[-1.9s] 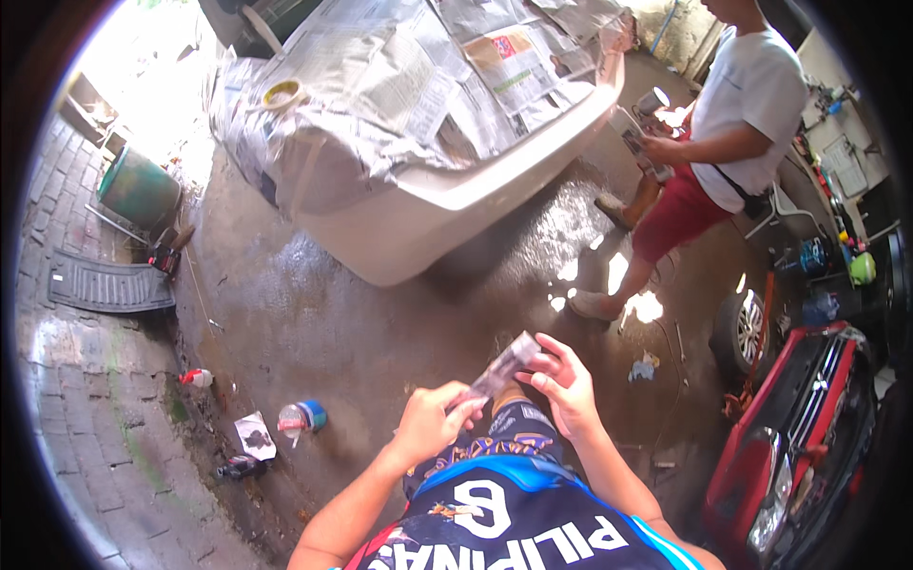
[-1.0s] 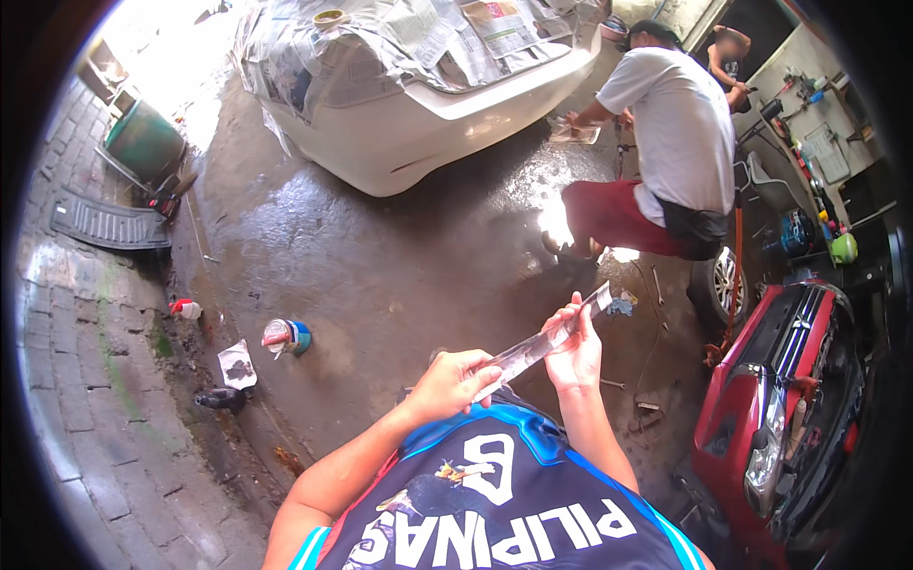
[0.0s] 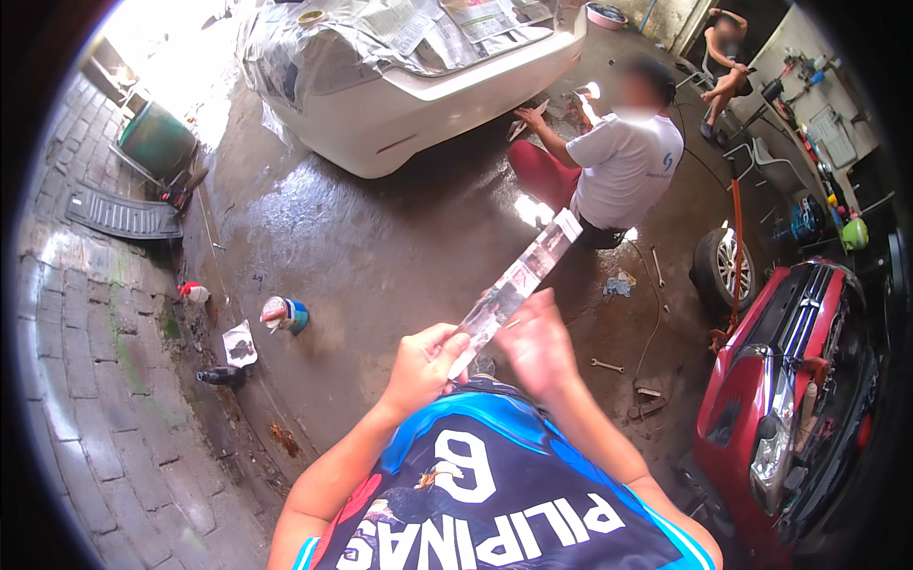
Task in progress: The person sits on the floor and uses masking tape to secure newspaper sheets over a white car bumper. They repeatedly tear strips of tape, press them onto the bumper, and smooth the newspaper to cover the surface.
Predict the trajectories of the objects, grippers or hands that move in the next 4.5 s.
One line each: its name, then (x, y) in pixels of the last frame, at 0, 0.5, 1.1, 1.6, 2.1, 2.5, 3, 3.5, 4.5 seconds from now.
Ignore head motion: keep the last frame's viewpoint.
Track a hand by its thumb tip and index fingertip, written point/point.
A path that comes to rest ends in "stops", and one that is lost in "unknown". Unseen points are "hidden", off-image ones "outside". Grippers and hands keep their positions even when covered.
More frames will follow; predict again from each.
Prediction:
folded newspaper strip: (515, 289) (463, 334) (448, 332) (447, 325) (439, 329) (446, 339) (448, 339) (453, 340) (367, 338)
left hand: (463, 340)/(471, 345) (407, 379)/(414, 378) (382, 377)/(388, 375) (384, 373)/(392, 373) (383, 385)/(390, 386) (390, 388)/(399, 389) (392, 393)/(402, 393) (400, 385)/(412, 391) (364, 359)/(366, 348)
right hand: (557, 288)/(527, 284) (540, 257)/(514, 246) (578, 276)/(553, 257) (532, 264)/(512, 254) (478, 296)/(455, 289) (466, 306)/(454, 298) (554, 270)/(529, 262) (562, 275)/(532, 264) (379, 342)/(368, 325)

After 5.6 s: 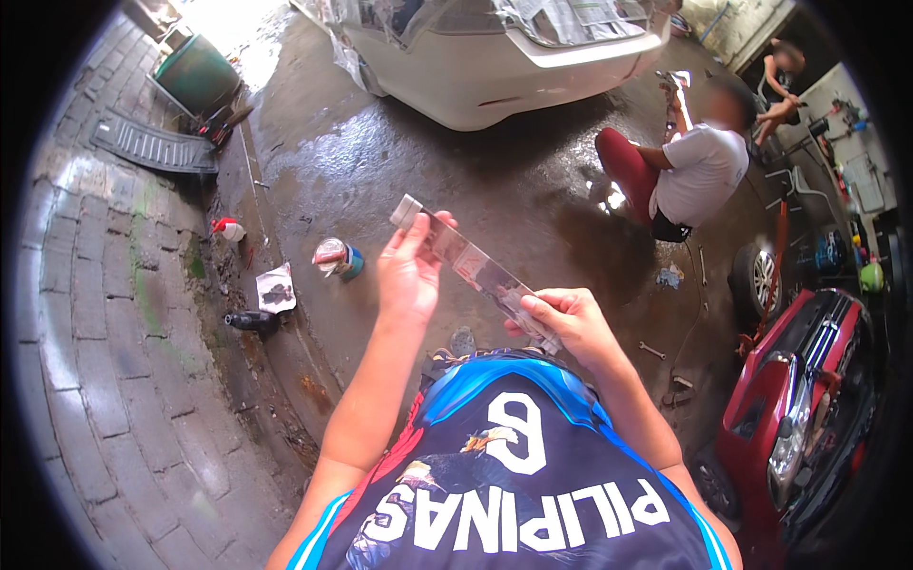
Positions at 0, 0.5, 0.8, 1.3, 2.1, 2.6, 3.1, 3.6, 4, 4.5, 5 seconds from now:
folded newspaper strip: (478, 272) (552, 259) (566, 286) (581, 274) (623, 282) (677, 287) (643, 291) (640, 290) (660, 286) (655, 293) (703, 268)
left hand: (416, 218)/(420, 212) (517, 281)/(519, 276) (536, 293)/(539, 295) (558, 275)/(561, 279) (594, 288)/(602, 280) (564, 290)/(572, 278) (611, 295)/(617, 293) (609, 293)/(614, 290) (574, 300)/(573, 296) (604, 308)/(598, 309) (647, 260)/(647, 247)
right hand: (526, 302)/(513, 308) (584, 278)/(585, 250) (586, 261)/(577, 245) (601, 249)/(589, 237) (604, 285)/(594, 269) (661, 285)/(652, 271) (634, 291)/(623, 272) (632, 287)/(620, 268) (688, 260)/(678, 252) (686, 265)/(678, 251) (721, 263)/(712, 254)

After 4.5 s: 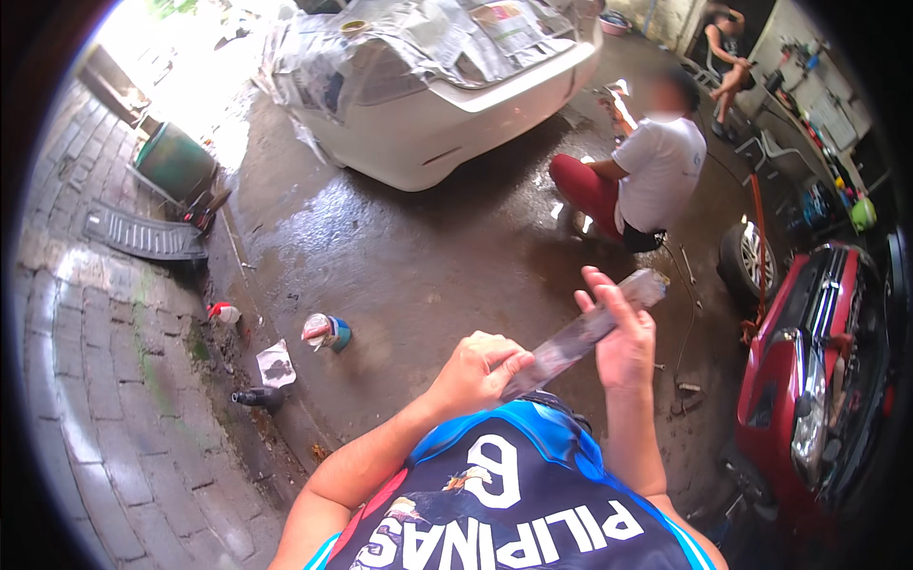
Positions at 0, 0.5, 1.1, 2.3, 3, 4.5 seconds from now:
folded newspaper strip: (582, 335) (637, 293) (621, 263) (568, 208) (628, 279) (527, 362)
masking tape roll: (354, 28) (354, 28) (354, 28) (524, 184) (599, 283) (464, 321)
left hand: (526, 362)/(524, 362) (565, 304)/(565, 290) (338, 63)/(338, 58) (534, 196)/(533, 193) (602, 301)/(591, 292) (511, 329)/(500, 318)
right hand: (614, 296)/(603, 284) (661, 280)/(651, 273) (637, 231)/(627, 228) (551, 186)/(549, 187) (609, 253)/(604, 261) (529, 357)/(524, 350)

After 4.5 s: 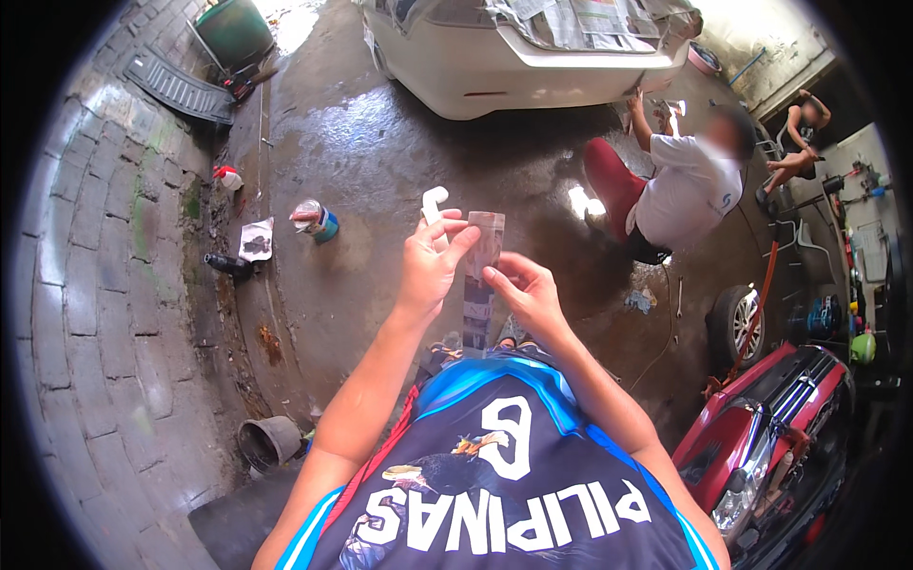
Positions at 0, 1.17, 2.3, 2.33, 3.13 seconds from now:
folded newspaper strip: (481, 275) (476, 259) (541, 288) (552, 289) (697, 295)
masking tape roll: (434, 205) (421, 219) (507, 217) (520, 219) (723, 265)
left hand: (477, 231)/(471, 221) (475, 236)/(461, 230) (528, 266)/(524, 261) (541, 268)/(537, 262) (702, 290)/(699, 281)
right hand: (485, 271)/(483, 265) (488, 246)/(492, 230) (563, 259)/(573, 238) (580, 259)/(590, 239) (712, 400)/(709, 398)

